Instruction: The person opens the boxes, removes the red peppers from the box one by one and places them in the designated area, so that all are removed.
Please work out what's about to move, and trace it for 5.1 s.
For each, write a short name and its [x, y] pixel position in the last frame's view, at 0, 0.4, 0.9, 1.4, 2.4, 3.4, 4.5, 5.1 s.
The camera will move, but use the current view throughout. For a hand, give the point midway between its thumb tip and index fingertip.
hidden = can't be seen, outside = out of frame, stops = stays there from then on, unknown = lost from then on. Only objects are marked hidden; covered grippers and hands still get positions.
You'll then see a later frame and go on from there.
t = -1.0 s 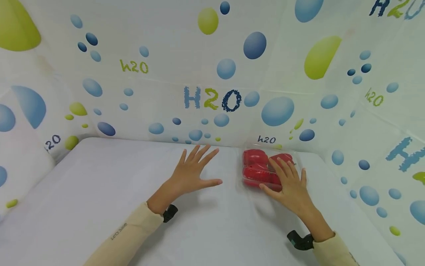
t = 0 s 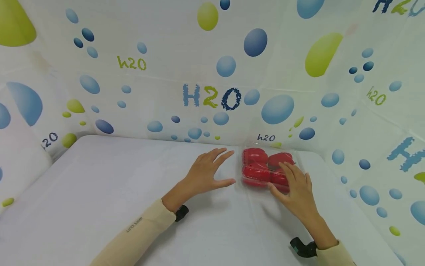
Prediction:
left hand: [228, 167] [236, 167] [242, 169] stops
right hand: [269, 176] [274, 178] [277, 179] [283, 178] [285, 179] [288, 178] [292, 177] [293, 177]

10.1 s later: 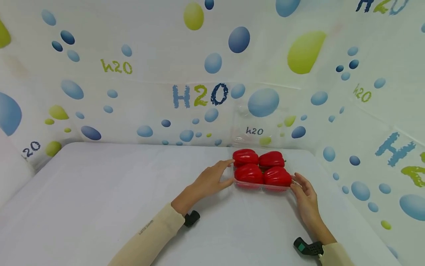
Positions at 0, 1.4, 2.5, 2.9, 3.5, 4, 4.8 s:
left hand: [228, 171] [239, 176] [243, 171] stops

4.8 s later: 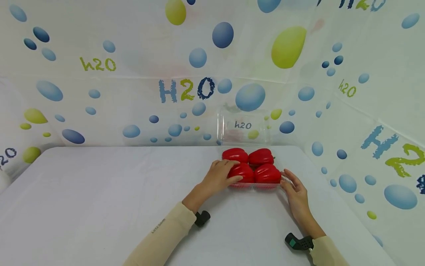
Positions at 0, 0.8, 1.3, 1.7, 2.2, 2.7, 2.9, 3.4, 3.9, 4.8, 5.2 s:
left hand: [235, 171] [234, 171] [236, 170] [235, 171] [235, 172] [235, 170] [236, 169] [236, 169] [236, 167] [236, 160] [237, 162]

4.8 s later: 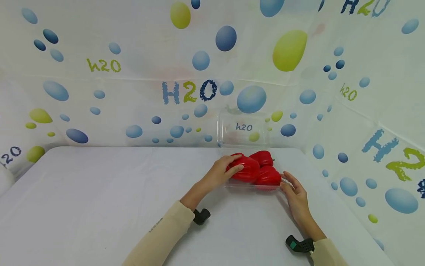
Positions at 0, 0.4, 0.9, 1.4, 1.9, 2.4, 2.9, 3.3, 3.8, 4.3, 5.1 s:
red bell pepper: [244, 169] [245, 170] [251, 172] [256, 175] [261, 180] [264, 184] [267, 188] [269, 191] [271, 194] [273, 199] [274, 203]
left hand: [237, 162] [238, 163] [243, 165] [248, 169] [253, 174] [255, 178] [259, 182] [262, 185] [264, 189] [266, 193] [267, 197]

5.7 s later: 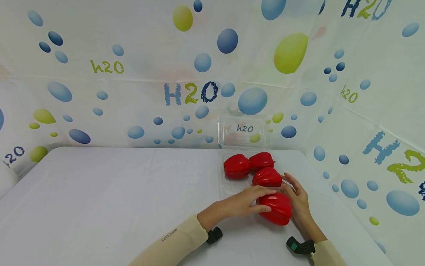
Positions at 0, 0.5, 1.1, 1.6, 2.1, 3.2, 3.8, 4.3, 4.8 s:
left hand: [268, 201] [267, 205] [266, 207] [266, 208] [266, 206] [264, 199] [259, 192] [258, 189] [257, 186]

